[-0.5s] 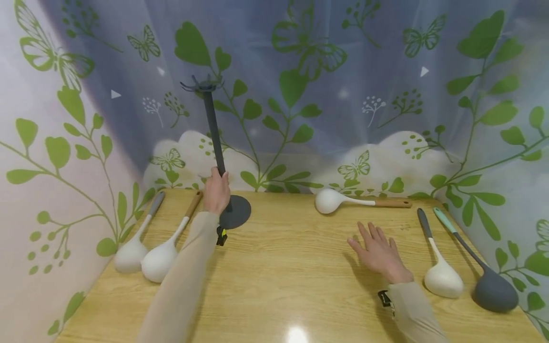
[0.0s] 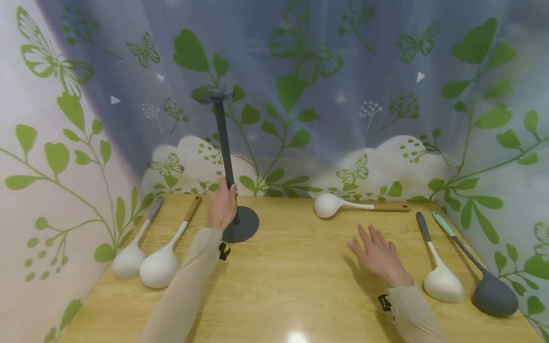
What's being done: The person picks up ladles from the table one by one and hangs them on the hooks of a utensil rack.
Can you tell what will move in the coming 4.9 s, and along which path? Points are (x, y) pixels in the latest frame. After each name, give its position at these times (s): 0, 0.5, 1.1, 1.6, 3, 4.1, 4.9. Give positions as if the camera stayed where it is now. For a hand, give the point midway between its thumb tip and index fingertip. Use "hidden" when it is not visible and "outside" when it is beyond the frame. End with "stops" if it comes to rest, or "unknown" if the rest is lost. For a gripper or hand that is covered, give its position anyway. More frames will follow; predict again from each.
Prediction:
black utensil rack: (227, 162) (239, 169) (266, 177) (277, 180) (299, 183) stops
left hand: (236, 183) (248, 191) (271, 199) (281, 203) (299, 209) stops
right hand: (350, 230) (348, 231) (348, 232) (347, 233) (343, 211) (345, 203) (350, 203)

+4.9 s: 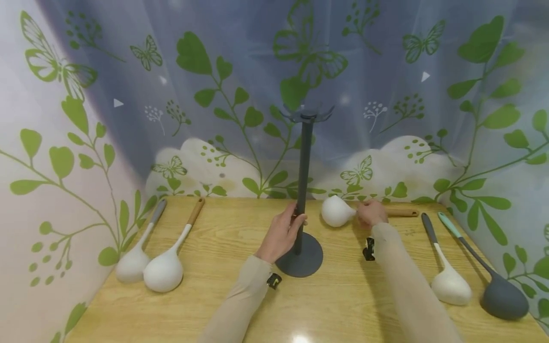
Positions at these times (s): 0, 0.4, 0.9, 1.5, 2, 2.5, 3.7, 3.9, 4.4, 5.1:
white ladle with wooden handle: (364, 212) (372, 218) (376, 206) (374, 183) (367, 180) (357, 181) (347, 171) (347, 167) (341, 167) (342, 165)
left hand: (304, 213) (304, 213) (304, 212) (305, 211) (303, 193) (292, 166) (308, 117) (312, 115) (312, 112) (311, 117)
right hand: (354, 204) (361, 209) (374, 192) (359, 192) (354, 188) (346, 190) (340, 172) (339, 169) (336, 165) (336, 163)

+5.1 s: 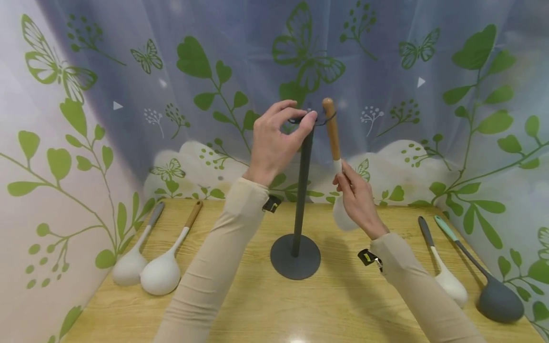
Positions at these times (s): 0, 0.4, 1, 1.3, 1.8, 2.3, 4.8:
white ladle with wooden handle: (339, 168) (335, 170) (329, 171) (325, 171) (320, 170) (318, 170) (314, 170)
right hand: (334, 166) (329, 170) (324, 172) (320, 175) (315, 180) (313, 180) unknown

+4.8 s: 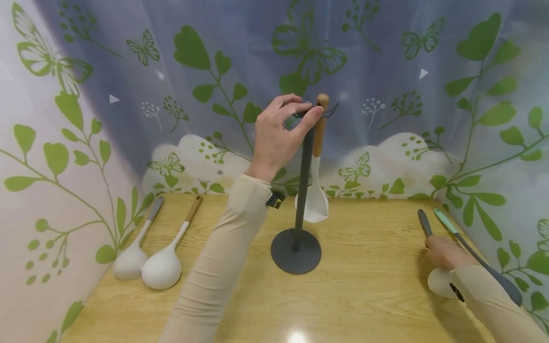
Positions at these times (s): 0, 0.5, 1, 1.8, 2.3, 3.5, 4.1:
cream ladle with dark grey handle: hidden hidden (430, 247) (407, 235) (397, 219) (386, 190) (383, 181)

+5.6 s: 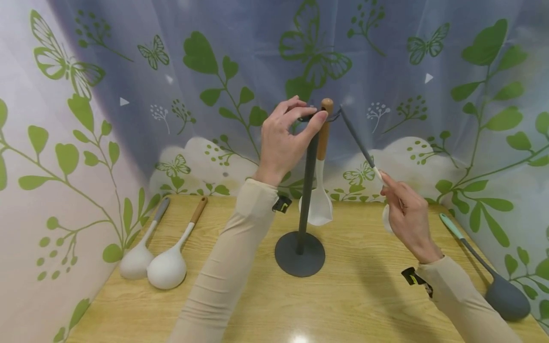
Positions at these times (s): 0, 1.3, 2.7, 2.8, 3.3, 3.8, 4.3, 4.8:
cream ladle with dark grey handle: (380, 178) (360, 185) (347, 185) (344, 185) (341, 185) stops
right hand: (379, 181) (358, 192) (342, 193) (340, 194) (336, 195) (335, 194) (337, 194) (347, 197)

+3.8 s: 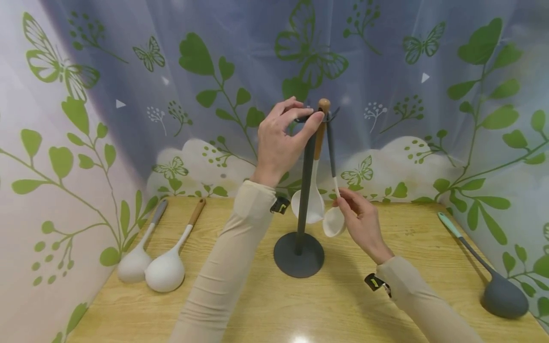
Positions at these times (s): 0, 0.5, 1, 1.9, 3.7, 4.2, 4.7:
dark ladle with mint handle: (479, 258) (479, 258) (479, 258) (479, 258) hidden (477, 257) (470, 248)
left hand: (315, 119) (315, 119) (316, 119) (315, 120) (307, 116) (307, 118) (304, 114)
right hand: (333, 194) (336, 194) (346, 197) (375, 216) unknown

